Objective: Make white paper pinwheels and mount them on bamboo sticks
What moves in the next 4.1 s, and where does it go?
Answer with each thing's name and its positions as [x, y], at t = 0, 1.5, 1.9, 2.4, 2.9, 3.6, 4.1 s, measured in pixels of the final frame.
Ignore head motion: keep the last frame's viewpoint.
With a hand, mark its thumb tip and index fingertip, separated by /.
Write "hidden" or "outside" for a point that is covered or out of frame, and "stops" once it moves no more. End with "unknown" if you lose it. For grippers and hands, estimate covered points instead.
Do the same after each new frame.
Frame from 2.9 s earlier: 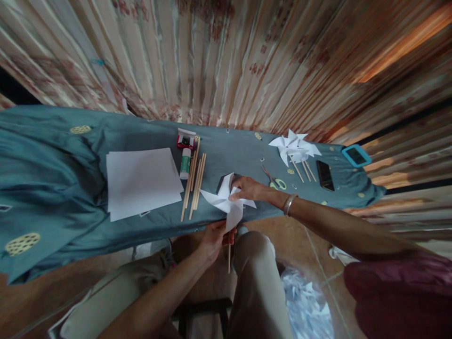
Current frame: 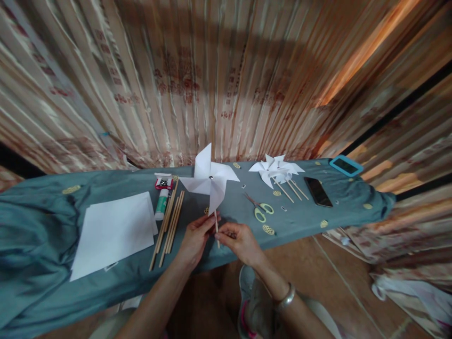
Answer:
white paper pinwheel on a bamboo stick: [211, 179] [225, 187] [223, 186] [224, 186] [227, 187] [227, 188] [223, 189]
left hand: [219, 218]/[218, 213] [229, 229]/[226, 224] [229, 229]/[225, 223] [228, 229]/[225, 222] [228, 230]/[224, 223] [228, 230]/[225, 225] [225, 231]/[222, 225]
right hand: [214, 235]/[215, 240] [241, 204]/[243, 213] [231, 212]/[232, 222] [233, 212]/[232, 223] [237, 212]/[237, 221] [267, 194]/[268, 194] [242, 209]/[244, 210]

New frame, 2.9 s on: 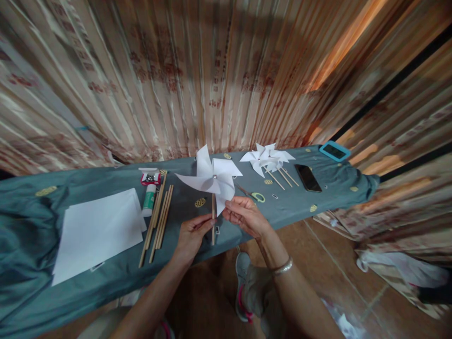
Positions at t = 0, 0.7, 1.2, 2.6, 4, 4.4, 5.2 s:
white paper pinwheel on a bamboo stick: [214, 178] [215, 180] [212, 182] [235, 171] [259, 168] [259, 169] [252, 166]
left hand: [218, 221]/[214, 215] [218, 222]/[215, 216] [214, 223]/[212, 217] [234, 210]/[230, 205] [248, 209]/[242, 204] [248, 208]/[247, 205] [248, 206]/[242, 201]
right hand: [224, 203]/[225, 212] [255, 183]/[256, 182] [230, 199]/[233, 201] [247, 188]/[243, 179] [258, 191]/[256, 195] [256, 193]/[255, 202] [241, 203]/[241, 203]

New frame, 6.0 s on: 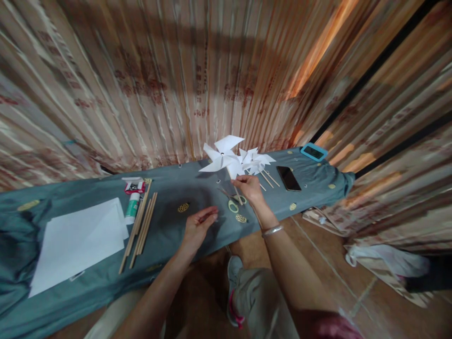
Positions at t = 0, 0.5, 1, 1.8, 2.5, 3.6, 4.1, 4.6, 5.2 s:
white paper pinwheel on a bamboo stick: [223, 156] [247, 162] [247, 163] [243, 166] stops
white paper sheet: [80, 243] [80, 243] [80, 243] [80, 243] [83, 241] [82, 231] [160, 226] [184, 227] [175, 230]
left hand: [220, 214]/[217, 208] [214, 219]/[213, 214] [211, 220]/[212, 214] [190, 227]/[194, 220] [116, 257]/[114, 242] [67, 250]/[70, 250] [121, 225]/[124, 217] [183, 253]/[190, 239] [166, 260]/[171, 245]
right hand: [231, 180]/[234, 185] [249, 181]/[249, 181] [248, 180]/[250, 180] [191, 205]/[190, 201] [170, 228]/[167, 218] [168, 227]/[166, 218] [178, 210]/[180, 207] unknown

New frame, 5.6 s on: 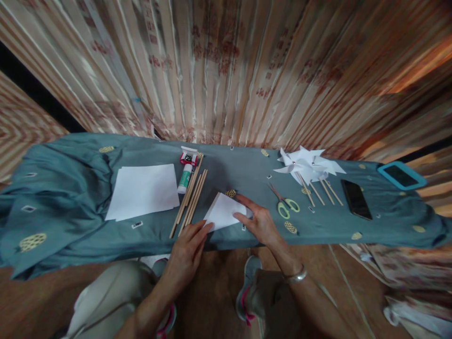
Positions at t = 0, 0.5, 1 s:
right hand: [235, 213]/[235, 197] [234, 214]/[229, 205] [233, 212]/[230, 203]

